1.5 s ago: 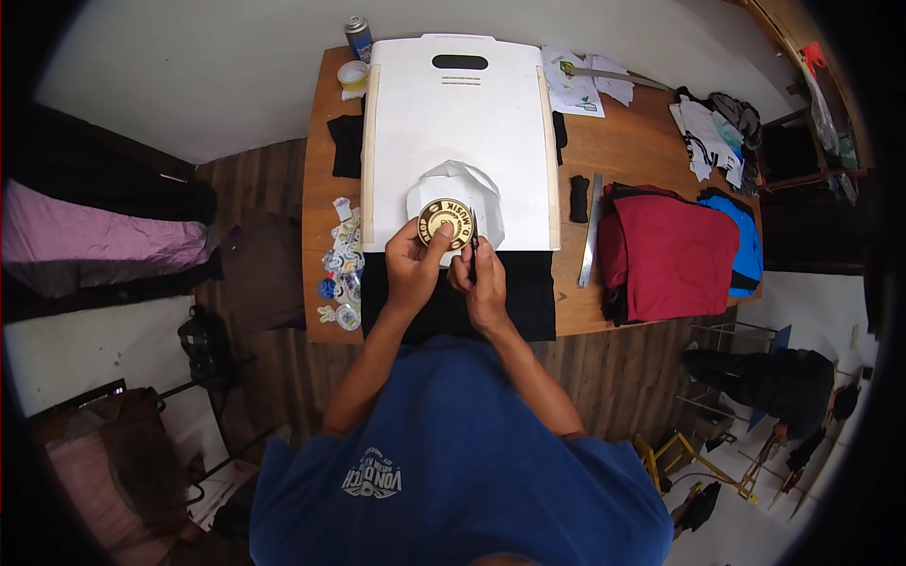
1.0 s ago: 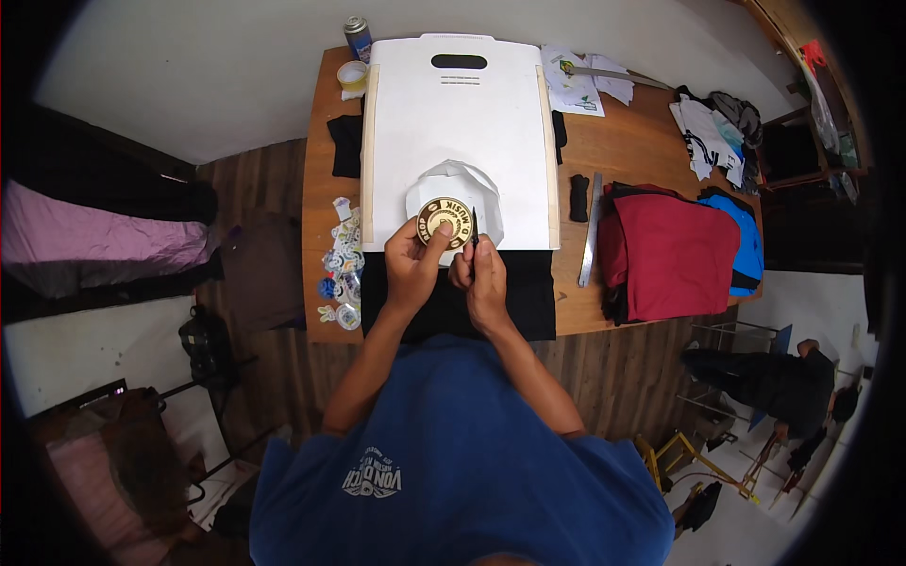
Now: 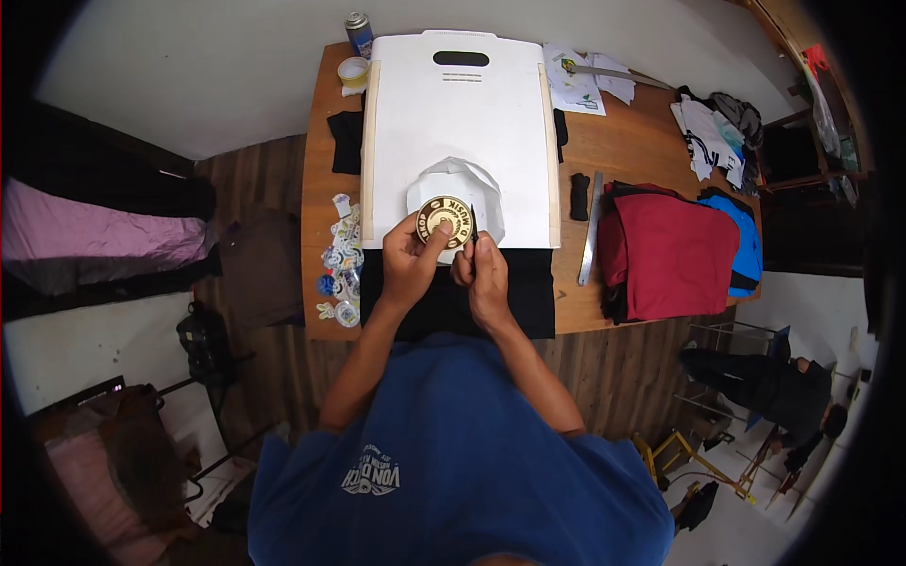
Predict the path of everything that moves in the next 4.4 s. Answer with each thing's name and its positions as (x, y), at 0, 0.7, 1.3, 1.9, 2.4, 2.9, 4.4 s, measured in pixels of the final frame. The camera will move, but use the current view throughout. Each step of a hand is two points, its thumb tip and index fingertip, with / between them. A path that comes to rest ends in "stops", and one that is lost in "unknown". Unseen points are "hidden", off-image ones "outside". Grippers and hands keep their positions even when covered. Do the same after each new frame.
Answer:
right hand: (482, 232)/(462, 251) (462, 234)/(460, 235) (483, 235)/(461, 254) stops

